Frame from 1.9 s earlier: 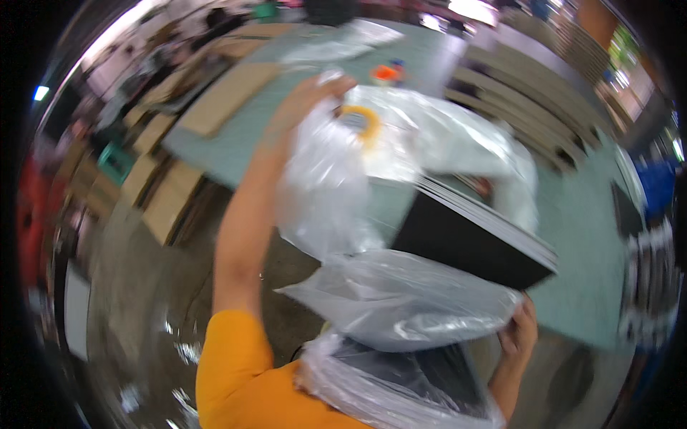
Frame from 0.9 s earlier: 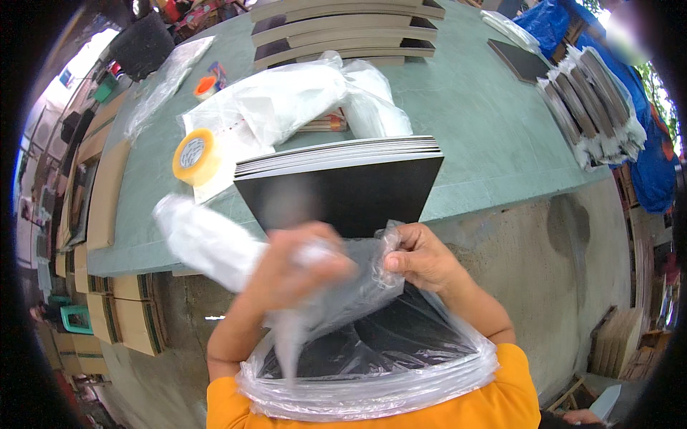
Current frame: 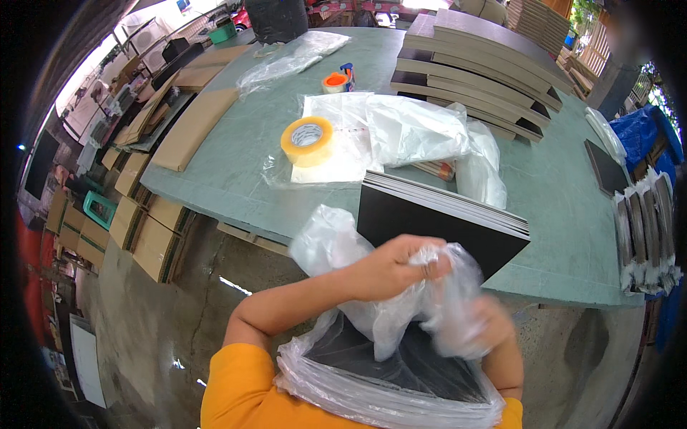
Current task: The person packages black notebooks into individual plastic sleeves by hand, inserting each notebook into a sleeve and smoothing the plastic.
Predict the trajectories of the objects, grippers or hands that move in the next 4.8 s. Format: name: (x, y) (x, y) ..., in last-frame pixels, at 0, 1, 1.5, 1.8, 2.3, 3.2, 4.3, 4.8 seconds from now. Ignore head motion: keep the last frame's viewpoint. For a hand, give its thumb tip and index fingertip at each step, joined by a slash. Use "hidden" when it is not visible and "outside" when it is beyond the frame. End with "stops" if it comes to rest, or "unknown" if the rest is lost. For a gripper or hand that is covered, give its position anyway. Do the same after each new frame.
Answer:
bunch of clear plastic sleeves: (343, 263) (314, 219) (358, 273) (341, 264) (282, 286) (363, 306) (394, 297) (389, 306)
clear plastic sleeve: (456, 300) (436, 295) (423, 237) (437, 251) (391, 353) (395, 361) stops
black notebook with white back: (440, 231) (440, 231) (434, 242) (435, 261) (391, 354) (395, 361) stops
left hand: (448, 288)/(445, 289) (351, 292)/(352, 286) (322, 199)/(339, 168) (336, 224)/(362, 197) (351, 294)/(352, 290) (428, 279)/(429, 275) (402, 256)/(393, 254) (417, 297)/(414, 289)
right hand: (455, 326)/(448, 317) (495, 341)/(495, 329) (514, 279)/(512, 244) (528, 287)/(533, 266) (446, 316)/(447, 312) (411, 312)/(408, 303) (443, 301)/(447, 299) (463, 286)/(460, 294)

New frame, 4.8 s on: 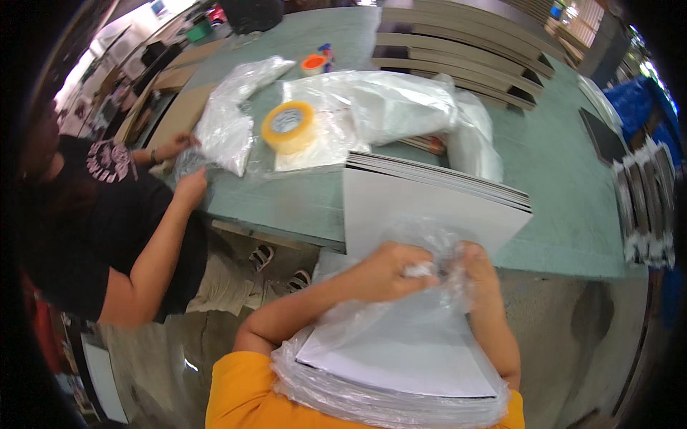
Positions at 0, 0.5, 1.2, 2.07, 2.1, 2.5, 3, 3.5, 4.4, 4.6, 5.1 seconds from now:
bunch of clear plastic sleeves: (386, 284) (337, 271) (395, 275) (307, 235) (293, 238) (296, 262) (275, 282) (299, 294) (386, 275) (401, 281) (412, 276)
clear plastic sleeve: hidden hidden (488, 235) (451, 260) (437, 265) (383, 207) (408, 262) (414, 336) stops
black notebook with white back: (429, 212) (429, 212) (429, 212) (429, 212) (429, 212) (429, 212) (412, 273) (414, 336) stops
left hand: (417, 272)/(412, 263) (419, 259)/(415, 256) (445, 234)/(438, 238) (370, 276)/(369, 275) (361, 278)/(359, 275) (301, 185)/(306, 154) (316, 240)/(333, 219) (331, 271)/(332, 264) (417, 247)/(416, 203) (426, 258)/(430, 226) (419, 256)/(425, 232)
right hand: (465, 255)/(463, 265) (458, 239)/(456, 256) (471, 268)/(460, 275) (496, 311)/(495, 290) (499, 313)/(498, 299) (525, 250)/(522, 224) (524, 299)/(518, 288) (482, 285)/(480, 285) (419, 289)/(420, 275) (427, 279)/(422, 269) (434, 279)/(417, 257)

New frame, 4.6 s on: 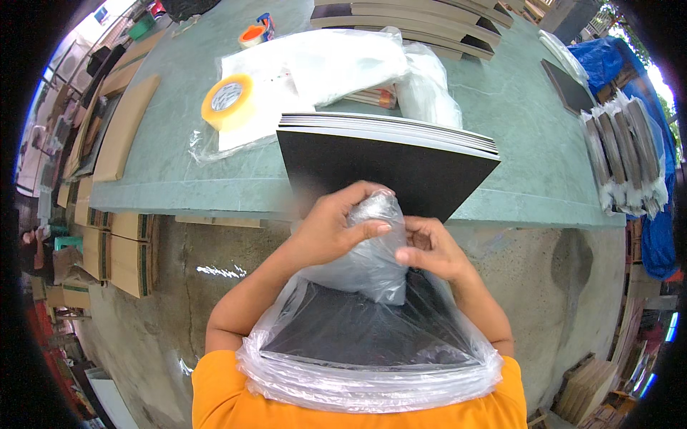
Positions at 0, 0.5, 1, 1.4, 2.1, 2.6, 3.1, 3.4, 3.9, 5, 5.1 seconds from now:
bunch of clear plastic sleeves: (363, 257) (374, 250) (374, 249) (385, 252) (346, 279) (309, 261) (304, 243) (354, 265) (302, 231) (255, 240) (258, 234)
clear plastic sleeve: hidden hidden hidden hidden hidden hidden (455, 241) (412, 237) (406, 257) (384, 180) (391, 193)
black notebook with white back: (389, 177) (389, 177) (389, 177) (389, 177) (389, 177) (389, 177) (389, 177) (389, 177) (389, 177) (372, 200) (378, 203)
left hand: (386, 230)/(387, 194) (378, 229)/(383, 201) (363, 226)/(363, 196) (406, 249)/(403, 195) (395, 260)/(384, 248) (392, 245)/(381, 235) (403, 290)/(396, 271) (391, 225)/(398, 219) (310, 315)/(328, 301) (249, 171)/(270, 135) (260, 180)/(282, 150)
right hand: (390, 252)/(385, 240) (400, 250)/(379, 225) (405, 247)/(396, 233) (422, 227)/(422, 229) (427, 242)/(419, 246) (424, 214)/(416, 227) (451, 252)/(459, 216) (419, 296)/(400, 279) (430, 272)/(430, 255) (511, 205)/(498, 157) (514, 220)/(504, 182)

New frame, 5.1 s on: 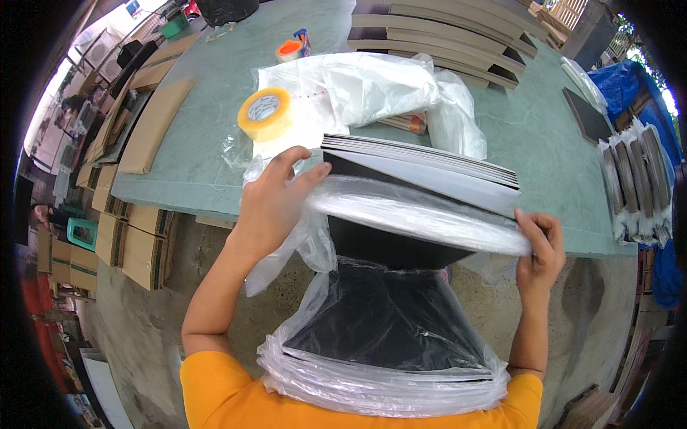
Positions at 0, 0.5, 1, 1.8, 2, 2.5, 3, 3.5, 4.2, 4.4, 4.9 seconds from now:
bunch of clear plastic sleeves: (292, 241) (279, 287) (291, 290) (374, 268) (381, 277) (379, 273) (367, 279) (384, 266) (348, 269) (332, 259) (343, 270)
clear plastic sleeve: (421, 214) (395, 298) (385, 301) (395, 338) stops
clear plastic sleeve: hidden hidden hidden hidden hidden hidden hidden hidden (435, 248) (445, 261) (440, 257)
black notebook with white back: (406, 223) (395, 299) (385, 305) (395, 338) stops
left hand: (298, 191)/(322, 165) (313, 268)/(324, 258) (332, 292)/(338, 275) (400, 201)/(394, 212) (415, 236)/(410, 230) (376, 229)/(399, 225) (366, 213)/(364, 218) (365, 230)/(369, 215) (377, 270)/(377, 252) (306, 224)/(294, 232) (430, 289)/(417, 278)
right hand: (529, 246)/(521, 210) (464, 288)/(455, 278) (483, 321)/(455, 319) (416, 294)/(399, 282) (416, 256)/(408, 247) (425, 283)/(427, 282) (425, 261)/(414, 265) (431, 268)/(424, 257) (480, 222)/(478, 226) (509, 244)/(502, 256) (489, 242)/(486, 212)

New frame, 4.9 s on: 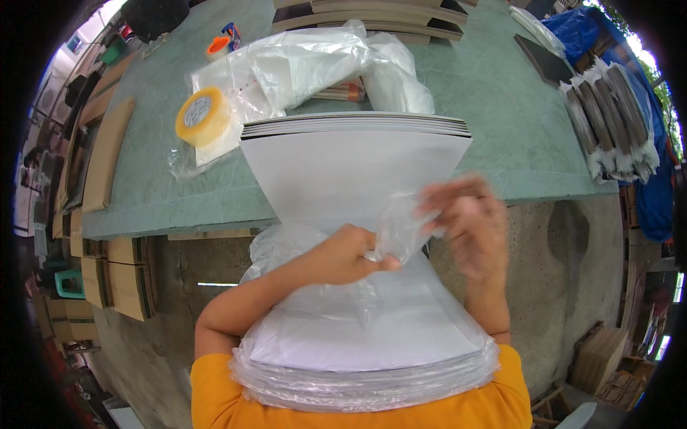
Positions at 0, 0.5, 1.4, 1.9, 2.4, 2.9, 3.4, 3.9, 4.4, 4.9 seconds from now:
bunch of clear plastic sleeves: (301, 263) (305, 265) (259, 234) (222, 225) (232, 221) (248, 228) (245, 232) (233, 242) (240, 248) (244, 253)
clear plastic sleeve: (399, 231) (371, 205) (372, 212) (324, 179) (358, 226) (389, 242) (292, 188) (354, 245) (355, 270) (357, 307)
black notebook with white back: (354, 182) (354, 182) (354, 182) (354, 182) (354, 182) (354, 182) (354, 182) (360, 247) (358, 269) (359, 307)
left hand: (396, 266)/(381, 255) (353, 219)/(331, 230) (243, 191)/(242, 196) (204, 177)/(192, 172) (349, 221)/(357, 214) (304, 295)/(303, 291) (211, 160)/(205, 127) (245, 243)/(257, 223) (267, 240)/(268, 239) (347, 246)/(343, 243)
right hand: (449, 207)/(441, 172) (400, 230)/(402, 198) (418, 223)/(415, 223) (423, 225)/(424, 229) (406, 288)/(385, 262) (439, 265)/(430, 242) (482, 182)/(469, 154) (470, 236)/(456, 224) (442, 226)/(439, 227) (377, 270)/(374, 258)

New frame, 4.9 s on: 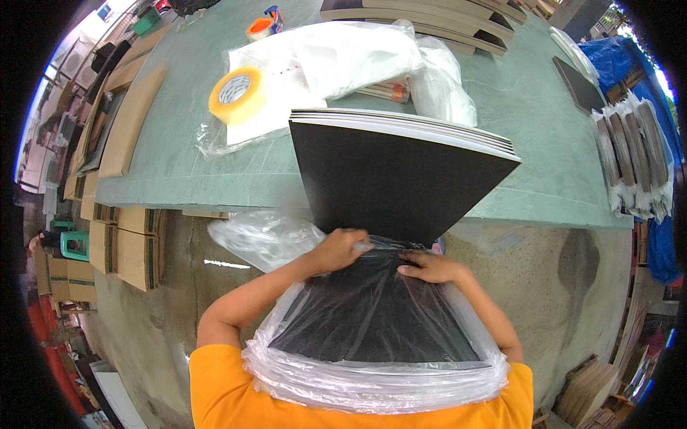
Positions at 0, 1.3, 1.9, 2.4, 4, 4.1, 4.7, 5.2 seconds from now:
bunch of clear plastic sleeves: (266, 238) (308, 247) (327, 244) (262, 230) (283, 211) (278, 212) (268, 203) hidden
clear plastic sleeve: (376, 306) (389, 319) stops
clear plastic sleeve: hidden (404, 231) (398, 194) (417, 245) (398, 187) (400, 204) (391, 269) (389, 242)
black notebook with white back: (376, 306) (389, 319) stops
black notebook with white back: (392, 180) (392, 180) (392, 180) (392, 180) (390, 198) (391, 213) (391, 270) (384, 243)
left hand: (372, 244)/(367, 240) (381, 248)/(360, 238) (315, 190)/(307, 196) (408, 225)/(397, 234) (258, 164)/(286, 122) (260, 179)/(287, 149) (286, 247)/(307, 236) (339, 256)/(329, 232)
right hand: (398, 271)/(395, 258) (422, 239)/(425, 211) (475, 211)/(470, 221) (435, 241)/(422, 225) (527, 220)/(517, 181) (529, 236)/(530, 212) (467, 265)/(458, 257) (431, 264)/(427, 259)

